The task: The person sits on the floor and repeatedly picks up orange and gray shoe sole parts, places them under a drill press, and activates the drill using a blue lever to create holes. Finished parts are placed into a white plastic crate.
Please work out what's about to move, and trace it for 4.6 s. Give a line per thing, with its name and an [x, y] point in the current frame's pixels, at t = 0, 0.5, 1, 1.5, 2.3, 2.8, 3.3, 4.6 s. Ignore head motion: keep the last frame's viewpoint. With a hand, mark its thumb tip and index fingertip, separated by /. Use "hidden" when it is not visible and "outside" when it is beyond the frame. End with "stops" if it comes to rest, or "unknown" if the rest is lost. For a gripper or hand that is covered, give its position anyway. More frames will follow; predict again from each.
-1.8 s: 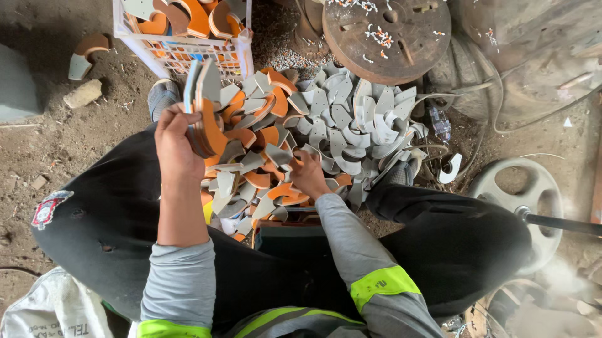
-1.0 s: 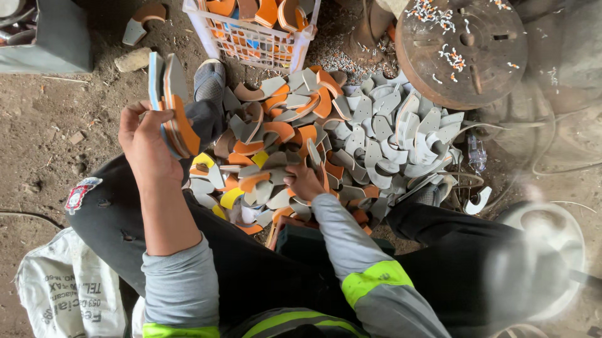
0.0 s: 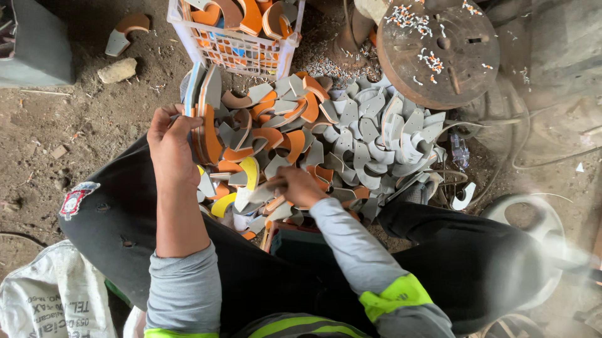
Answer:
stack of orange, gray and blue sole parts: [202, 113] [349, 137] [349, 136] [329, 127] [325, 122] [331, 124] [355, 133] [293, 152]
brown and gray sole part: [270, 189] [378, 150] [343, 148] [307, 162] hidden hidden hidden hidden
orange and gray sole part: hidden hidden hidden hidden [348, 169] [358, 161] [349, 165] [300, 182]
left hand: [194, 122]/[188, 114] [297, 141]/[296, 129] [292, 138]/[288, 132] [282, 134]/[278, 128] [276, 127]/[270, 122] [276, 130]/[274, 123] [277, 131]/[295, 122] [287, 171]/[274, 157]
right hand: [274, 189]/[275, 179] [354, 163]/[357, 155] [324, 175]/[327, 158] [321, 229]/[326, 218] [365, 179]/[352, 168] [372, 172]/[362, 164] [356, 169]/[356, 162] [300, 192]/[307, 174]

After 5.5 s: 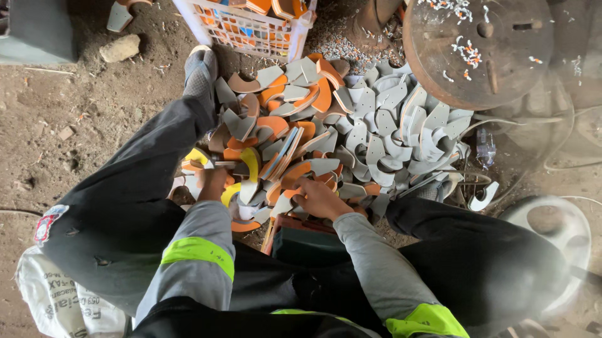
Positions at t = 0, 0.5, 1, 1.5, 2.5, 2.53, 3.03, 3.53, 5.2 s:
yellow and gray sole part: [197, 158] [286, 154] [338, 128] [304, 122] [357, 90] [357, 87] [471, 137] outside [347, 85]
left hand: [227, 166]/[219, 180] [259, 142]/[261, 143] [257, 178]/[244, 171] [302, 137]/[309, 145] [358, 83]/[353, 89] [359, 82]/[354, 88] [449, 137]/[456, 133] [539, 214]/[557, 196] [348, 87]/[344, 87]
right hand: [295, 198]/[296, 187] [296, 162]/[299, 143] [337, 139]/[336, 120] [382, 137]/[365, 129] outside/[574, 119] outside/[582, 116] [452, 173]/[456, 148] outside outside

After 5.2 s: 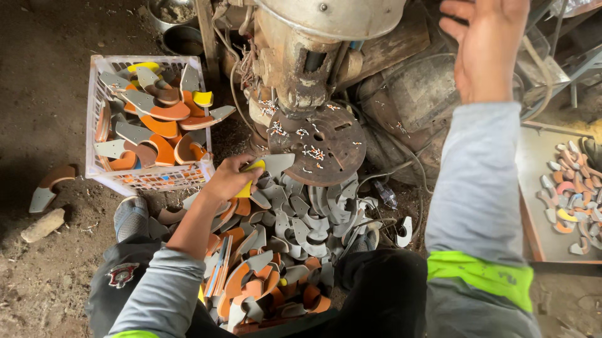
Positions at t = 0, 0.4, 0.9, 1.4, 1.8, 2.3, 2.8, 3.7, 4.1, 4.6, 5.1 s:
stack of orange, gray and blue sole parts: [219, 266] [219, 266] [219, 266] [219, 266] [219, 266] [219, 266] [232, 240] [228, 236] [228, 249] [225, 259] hidden
yellow and gray sole part: [262, 169] [276, 170] [342, 217] [454, 232] hidden hidden hidden hidden hidden hidden hidden
left hand: [263, 170]/[262, 171] [273, 175]/[274, 172] [322, 217]/[323, 204] [273, 227]/[270, 221] [281, 235]/[275, 231] [228, 237]/[220, 241] [235, 255]/[223, 252] [225, 245]/[220, 231] [223, 263]/[217, 252] [230, 248]/[219, 242] [244, 246]/[236, 249]
right hand: outside [381, 162]/[375, 157] [373, 225]/[371, 222] [461, 249]/[454, 241] [413, 223]/[406, 218] [294, 245]/[299, 245] [263, 259]/[261, 237] [266, 263]/[271, 241] [258, 257]/[263, 244] [315, 231]/[316, 213] [408, 285]/[402, 283]

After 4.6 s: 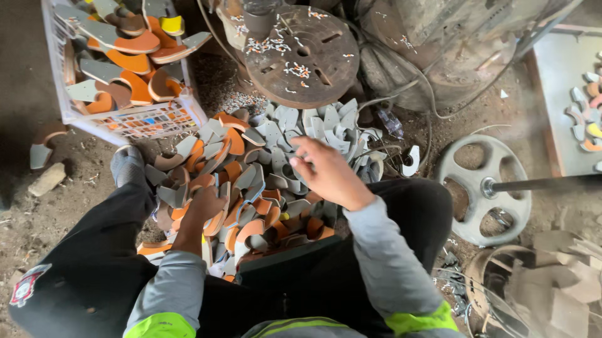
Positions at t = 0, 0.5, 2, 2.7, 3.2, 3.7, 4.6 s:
yellow and gray sole part: hidden [461, 108] [557, 84] [237, 101] [235, 91] stops
left hand: [227, 198]/[217, 194] [240, 195]/[233, 199] [271, 174]/[272, 164] [239, 111]/[238, 110] [233, 87]/[236, 93] stops
right hand: [297, 164]/[297, 146] [407, 219]/[402, 218] [509, 106]/[526, 98] outside unknown

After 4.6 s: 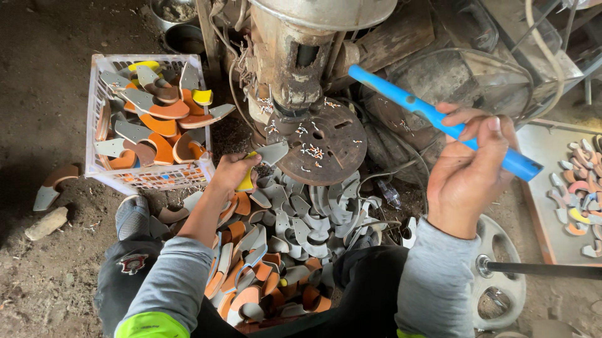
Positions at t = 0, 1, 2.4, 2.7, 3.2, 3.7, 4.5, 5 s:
yellow and gray sole part: [260, 161] [261, 158] [261, 154] [266, 158] [270, 152] stops
blue drill press lever: [442, 120] [432, 128] [364, 131] [478, 76] [473, 75] [467, 93] [441, 122] [443, 124]
left hand: [260, 157]/[258, 164] [261, 156]/[262, 161] [261, 155]/[260, 158] [263, 155]/[264, 157] [269, 150]/[269, 153] stops
right hand: [497, 124]/[473, 140] [482, 138]/[462, 150] [402, 171]/[389, 173] [493, 79]/[479, 74] [492, 73]/[475, 67] [488, 93]/[471, 90] [466, 130]/[456, 124] [468, 134]/[457, 126]

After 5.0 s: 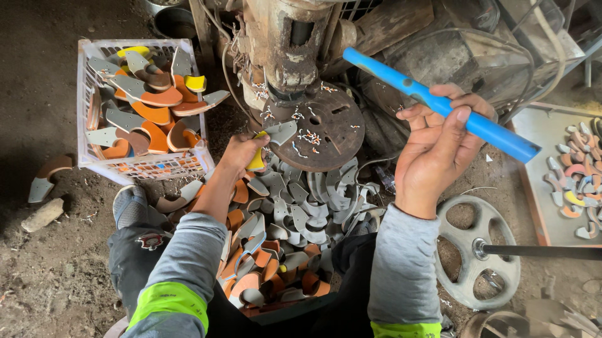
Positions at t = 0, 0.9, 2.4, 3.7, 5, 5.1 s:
yellow and gray sole part: [269, 139] [271, 132] [308, 207] stops
blue drill press lever: [440, 103] [369, 117] [459, 87] [441, 90] [435, 74] [436, 74]
left hand: [268, 138]/[267, 143] [267, 134]/[267, 138] [246, 179]/[245, 165] [244, 165]/[254, 176] [215, 235]/[210, 234] [223, 214]/[218, 213]
right hand: [467, 113]/[455, 106] [403, 147]/[390, 144] [465, 99]/[463, 83] [451, 103]/[449, 86] [459, 97]/[465, 75] [458, 98]/[466, 77]

